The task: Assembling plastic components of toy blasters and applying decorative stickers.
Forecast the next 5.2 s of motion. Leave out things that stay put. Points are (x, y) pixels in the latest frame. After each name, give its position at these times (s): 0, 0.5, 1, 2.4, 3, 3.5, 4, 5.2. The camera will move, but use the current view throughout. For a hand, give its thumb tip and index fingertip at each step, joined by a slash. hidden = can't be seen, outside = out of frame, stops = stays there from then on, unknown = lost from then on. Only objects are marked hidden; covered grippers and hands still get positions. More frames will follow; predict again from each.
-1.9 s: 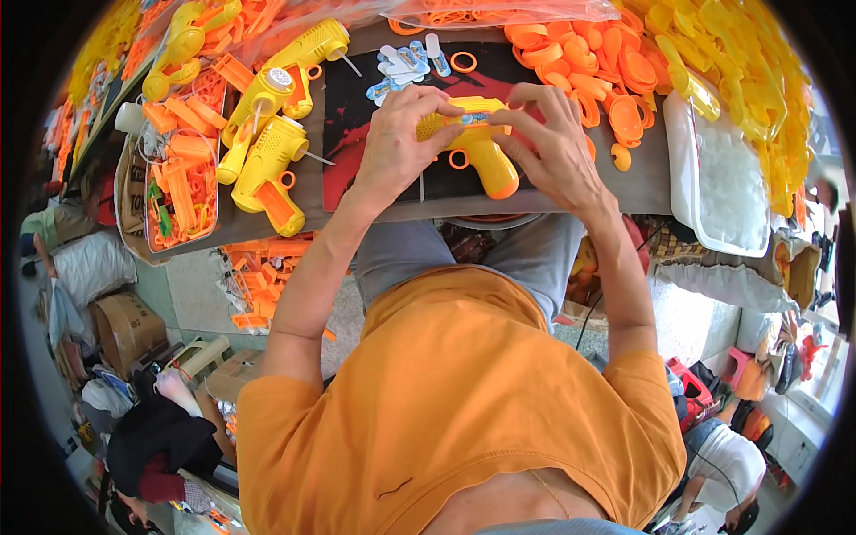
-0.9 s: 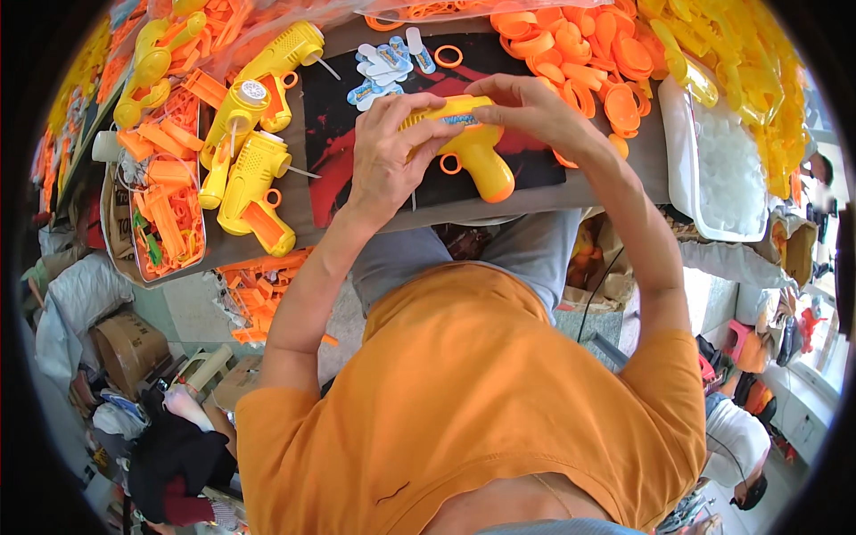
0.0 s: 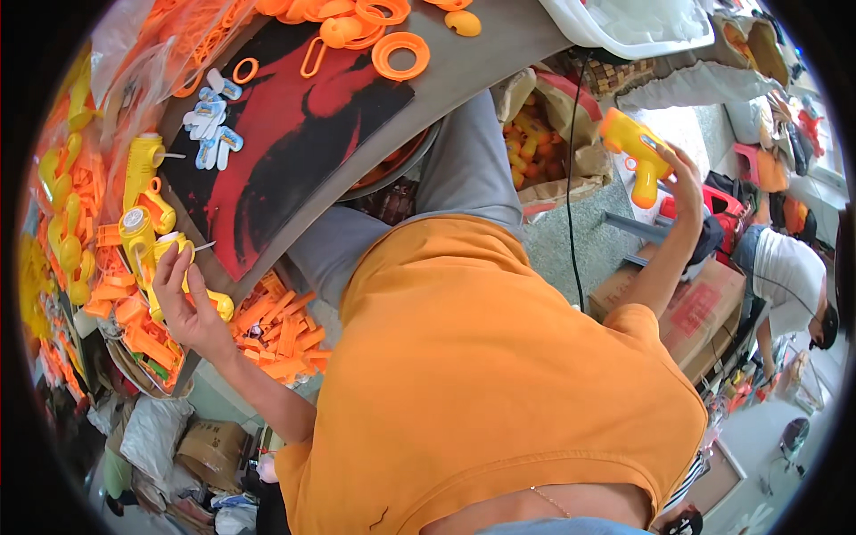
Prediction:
yellow toy blaster: (182, 267) (182, 267) (205, 267) (248, 142) (262, 171) (265, 178) (212, 242) (211, 134)
wide orange nozzle ring: (400, 56) (400, 56) (393, 58) (261, 94) (280, 134) (283, 159) (133, 229) (159, 145)
left hand: (187, 272)/(180, 253) (161, 303)/(152, 297) (202, 266)/(177, 268) (283, 151)/(230, 101) (292, 185)/(251, 110) (299, 193)/(269, 122) (160, 261)/(198, 186) (228, 129)/(177, 132)
right hand: (663, 147)/(658, 141) (622, 141)/(629, 141) (423, 80)/(418, 51) (257, 91)/(247, 65) (246, 103)/(247, 90) (215, 128)/(222, 141) outside (264, 133)/(268, 122)

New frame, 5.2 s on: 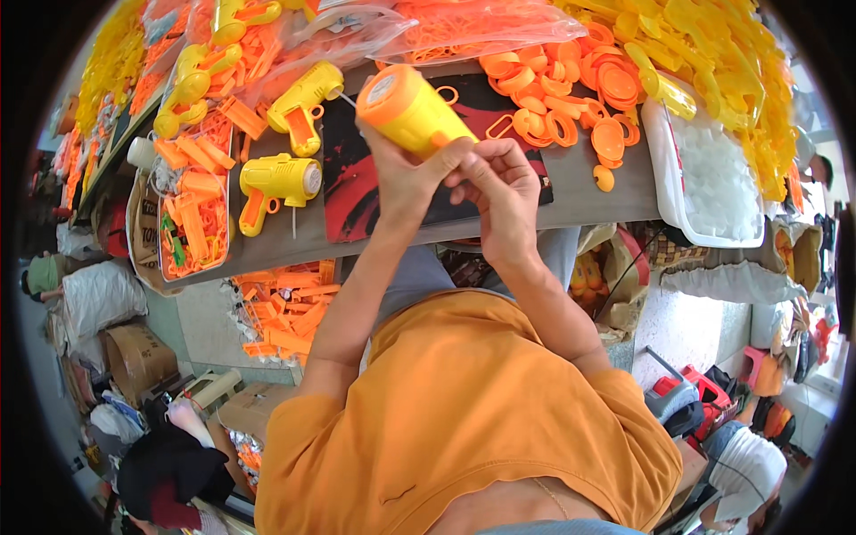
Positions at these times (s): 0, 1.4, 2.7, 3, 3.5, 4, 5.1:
yellow toy blaster: (421, 123) (432, 178) (486, 219) (451, 193) (392, 176) (430, 171) (458, 201)
orange dome cap: hidden (593, 67) hidden (460, 179) (381, 153) (422, 144) (480, 215)
left hand: (446, 132)/(395, 97) (436, 209)/(414, 151) (488, 234)/(506, 189) (465, 221)/(453, 159) (417, 196)/(365, 136) (448, 194)/(411, 125) (458, 208)/(431, 127)
right hand: (463, 156)/(467, 151) (586, 60)/(594, 64) (489, 169)/(477, 174) (507, 110)/(519, 114) (526, 109)/(509, 99) (506, 123)/(470, 133) (508, 155)/(505, 164)

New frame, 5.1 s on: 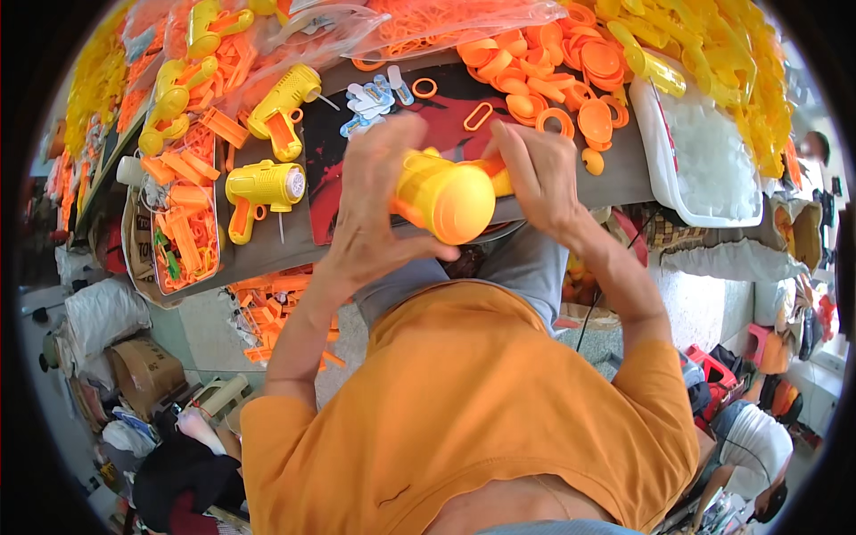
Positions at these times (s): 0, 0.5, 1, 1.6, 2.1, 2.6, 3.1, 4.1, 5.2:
yellow toy blaster: (441, 194) (342, 229) (370, 195) (389, 162) (396, 160) (403, 169) (415, 173) (394, 180) (381, 185)
wide orange nozzle ring: hidden (288, 189) (333, 147) (375, 132) (378, 131) (452, 151) (449, 152) (443, 152) (428, 155)
orange dome cap: (464, 207) hidden hidden hidden hidden hidden (377, 186) hidden hidden
small orange handle cap: hidden hidden hidden hidden (454, 242) (434, 243) (417, 245) (390, 256) (377, 260)
thin orange ring: (424, 88) (430, 86) (417, 132) (413, 156) hidden hidden hidden hidden hidden
orange oval loop: (477, 116) (477, 116) (477, 116) (477, 116) (477, 116) (478, 116) (446, 147) (382, 180) (365, 185)
blue oval sticker: hidden hidden hidden hidden hidden hidden hidden (414, 92) (463, 139)
left hand: (441, 201)/(408, 121) (319, 205)/(307, 176) (369, 172)/(335, 137) (421, 161)/(359, 107) (420, 148)/(364, 114) (447, 187)/(441, 113) (410, 189)/(396, 152) (363, 185)/(365, 167) (348, 187)/(350, 169)
right hand: (491, 143)/(490, 153) (432, 92)/(434, 83) (432, 135)/(409, 112) (424, 171)/(415, 133) (423, 156)/(406, 131) (491, 117)/(490, 98) (433, 151)/(435, 142) (426, 93)/(421, 86) (483, 128)/(481, 118)

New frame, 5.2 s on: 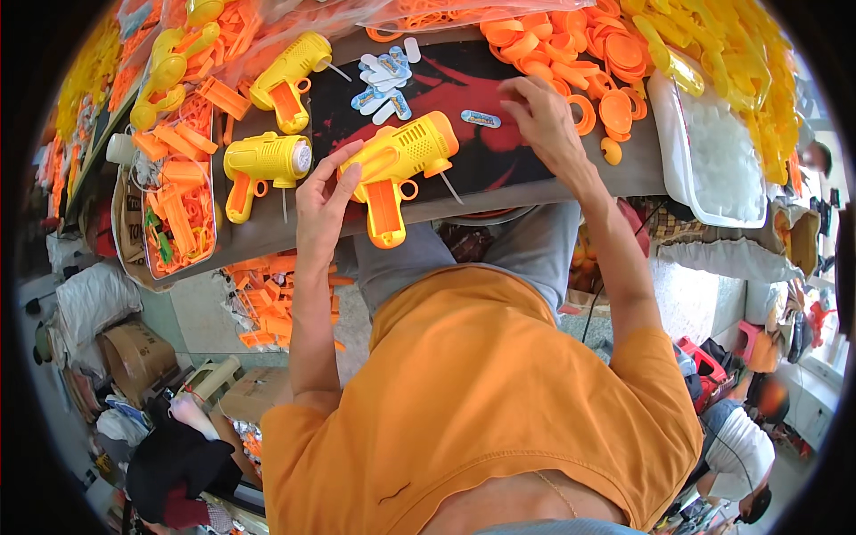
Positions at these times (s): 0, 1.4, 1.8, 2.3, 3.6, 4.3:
yellow toy blaster: (395, 163) (434, 148) (432, 147) (434, 147) (437, 152) (402, 155)
small orange handle cap: (388, 242) (426, 218) (427, 218) (428, 218) (430, 222) (455, 195)
blue oval sticker: (480, 119) (439, 132) (441, 132) (440, 134) (433, 141) hidden
left hand: (359, 164)/(360, 145) (423, 147)/(419, 129) (424, 146)/(420, 130) (423, 150)/(421, 126) (416, 161)/(430, 139) (397, 180)/(381, 124)
right hand: (502, 110)/(500, 99) (463, 124)/(469, 115) (463, 127)/(467, 115) (467, 137)/(460, 121) (447, 140)/(438, 106) (451, 24)/(444, 18)

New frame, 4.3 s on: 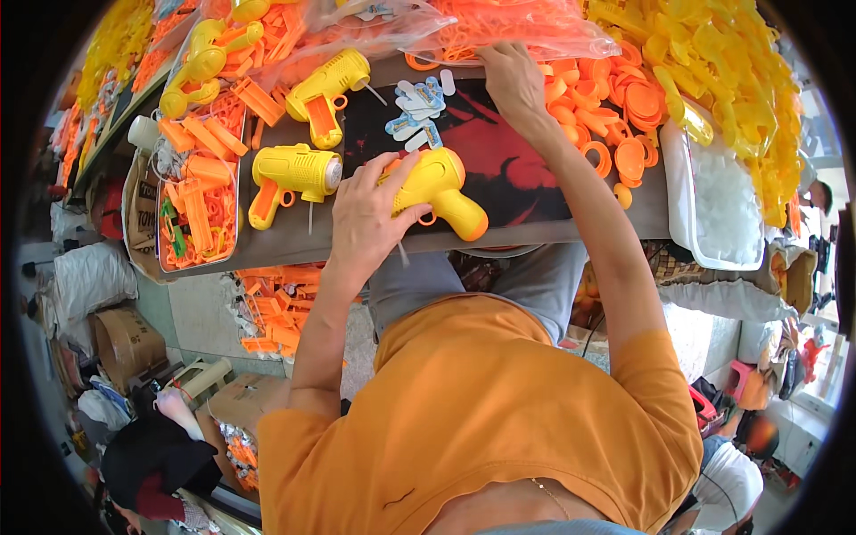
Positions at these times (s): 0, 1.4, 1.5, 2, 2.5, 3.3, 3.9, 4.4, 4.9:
yellow toy blaster: (432, 185) (467, 181) (465, 182) (461, 185) (461, 187) (461, 186) (441, 187) (464, 180) (464, 180)
orange dome cap: (453, 167) (497, 165) (496, 166) (499, 167) (498, 168) (498, 169) (475, 170) (505, 166) (505, 166)
small orange handle cap: (477, 229) (509, 230) (507, 230) (509, 234) (509, 231) (505, 236) (488, 236) (510, 230) (510, 230)
orange oval loop: hidden (470, 169) (468, 170) (469, 172) (468, 171) (466, 173) (444, 174) (471, 167) (471, 167)
left hand: (423, 208)/(416, 153) (455, 174)/(445, 150) (453, 175)/(443, 150) (457, 176)/(449, 153) (460, 174)/(451, 153) (454, 180)/(450, 157) (426, 178)/(425, 154) (488, 116)/(477, 96) (474, 110)/(462, 103)
right hand: (486, 61)/(479, 54) (472, 132)/(476, 125) (466, 115)/(470, 108) (426, 100)/(442, 84) (483, 178)/(471, 147) (475, 138)/(467, 125) (488, 114)/(494, 107) (497, 113)/(500, 110) (503, 115)/(508, 113)

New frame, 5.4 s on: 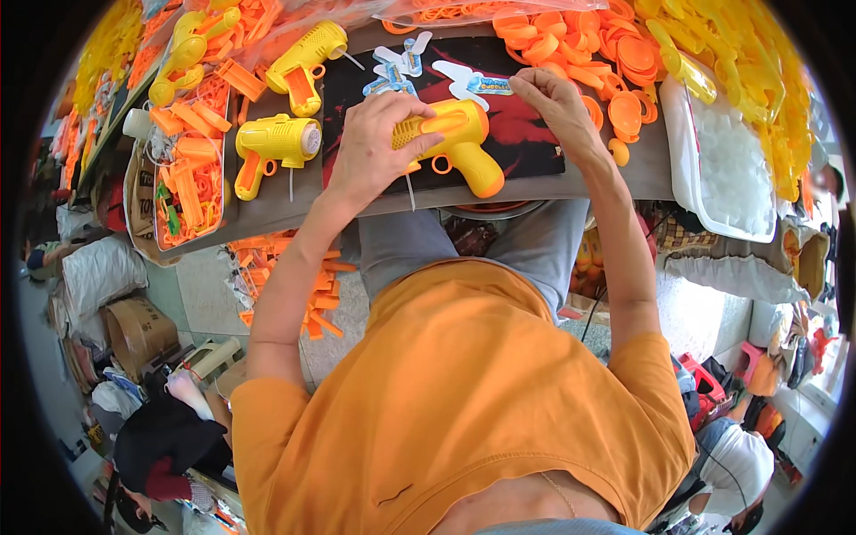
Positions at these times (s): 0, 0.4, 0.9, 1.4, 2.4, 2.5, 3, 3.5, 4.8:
yellow toy blaster: (449, 136) (448, 138) (450, 137) (453, 137) (454, 139) (455, 140) (513, 150) (644, 323) hidden
yellow toy blaster: (273, 143) (273, 143) (273, 143) (273, 143) (273, 143) (273, 143) (273, 143) (289, 139) (448, 109)
wide orange nozzle ring: (588, 114) (588, 114) (588, 114) (588, 114) (588, 114) (588, 114) (588, 114) (588, 114) (489, 81)
small orange handle cap: (494, 189) (496, 188) (494, 188) (494, 188) (500, 191) (501, 192) (568, 205) hidden hidden
blue oval sticker: (491, 86) (483, 79) (497, 106) (474, 118) (448, 124) (448, 126) (526, 152) hidden hidden
left hand: (438, 135)/(423, 110) (464, 78)/(461, 60) (434, 130)/(423, 105) (436, 136)/(427, 119) (440, 139)/(433, 121) (440, 141)/(435, 123) (333, 115)/(336, 96) (255, 160)/(269, 112) (460, 142)/(440, 79)
right hand: (512, 80)/(511, 88) (499, 70)/(505, 80) (514, 95)/(520, 108) (493, 105)/(503, 114) (467, 111)/(463, 99) (462, 118)/(457, 103) (541, 160)/(541, 113) (646, 309)/(663, 302) (473, 36)/(448, 45)

